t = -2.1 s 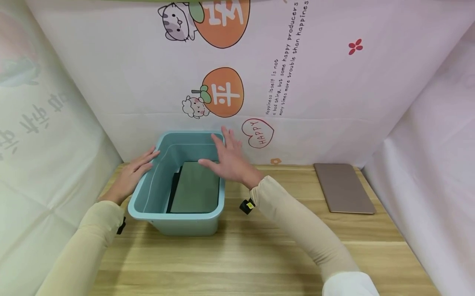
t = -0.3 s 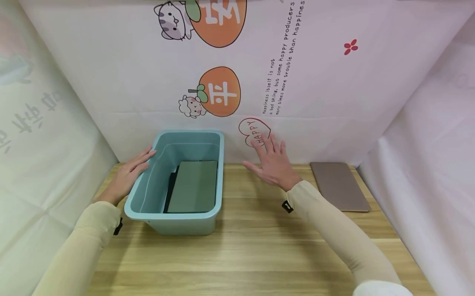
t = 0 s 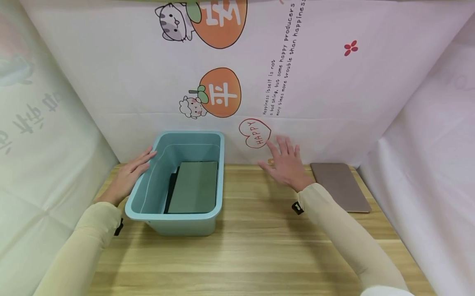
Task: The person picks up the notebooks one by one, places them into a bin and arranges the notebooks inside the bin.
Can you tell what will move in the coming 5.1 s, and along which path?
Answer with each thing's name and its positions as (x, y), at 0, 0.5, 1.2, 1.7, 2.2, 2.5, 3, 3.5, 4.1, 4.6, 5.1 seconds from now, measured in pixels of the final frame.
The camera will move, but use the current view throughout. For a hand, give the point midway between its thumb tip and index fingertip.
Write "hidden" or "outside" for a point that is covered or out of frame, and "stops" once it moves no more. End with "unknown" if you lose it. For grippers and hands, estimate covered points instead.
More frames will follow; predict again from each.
right hand: (268, 152) (282, 155) (302, 162) (317, 167) (333, 175) (341, 181) (349, 186) (353, 189) (355, 191) (357, 191) (351, 193)

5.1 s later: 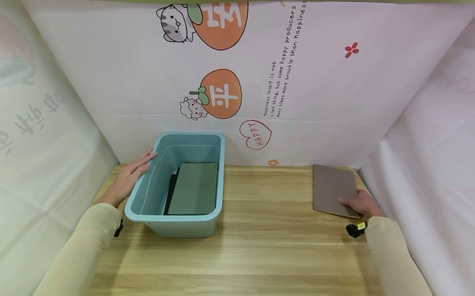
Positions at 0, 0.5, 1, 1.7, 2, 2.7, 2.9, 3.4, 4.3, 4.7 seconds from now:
brown notebook: (336, 192) (336, 191) (336, 190) (335, 189) (333, 190) (334, 187) (334, 184) (330, 178) (322, 169) (318, 167)
right hand: (352, 196) (356, 193) (360, 192) (358, 191) (357, 191) (359, 188) (359, 186) (358, 181) (351, 174) (348, 171)

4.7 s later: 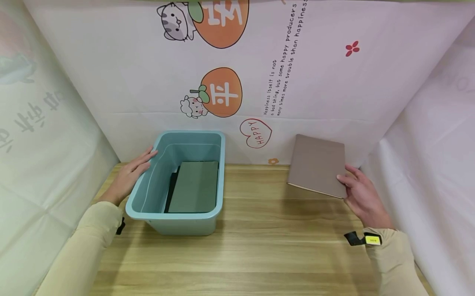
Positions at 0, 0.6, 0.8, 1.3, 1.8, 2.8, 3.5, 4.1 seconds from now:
brown notebook: (318, 165) (310, 160) (307, 159) (299, 156) (288, 155) (270, 152) (256, 149) (245, 147)
right hand: (348, 170) (338, 164) (336, 162) (326, 159) (314, 157) (296, 151) (284, 149) (274, 146)

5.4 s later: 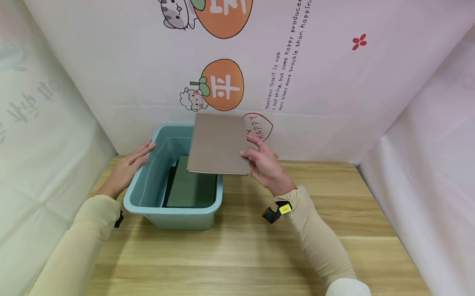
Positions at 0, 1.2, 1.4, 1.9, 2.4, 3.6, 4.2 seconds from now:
brown notebook: (219, 143) (193, 140) (188, 140) (181, 143) (182, 147) (184, 163) (185, 180)
right hand: (248, 143) (223, 142) (218, 142) (212, 144) (212, 144) (205, 149) (200, 154)

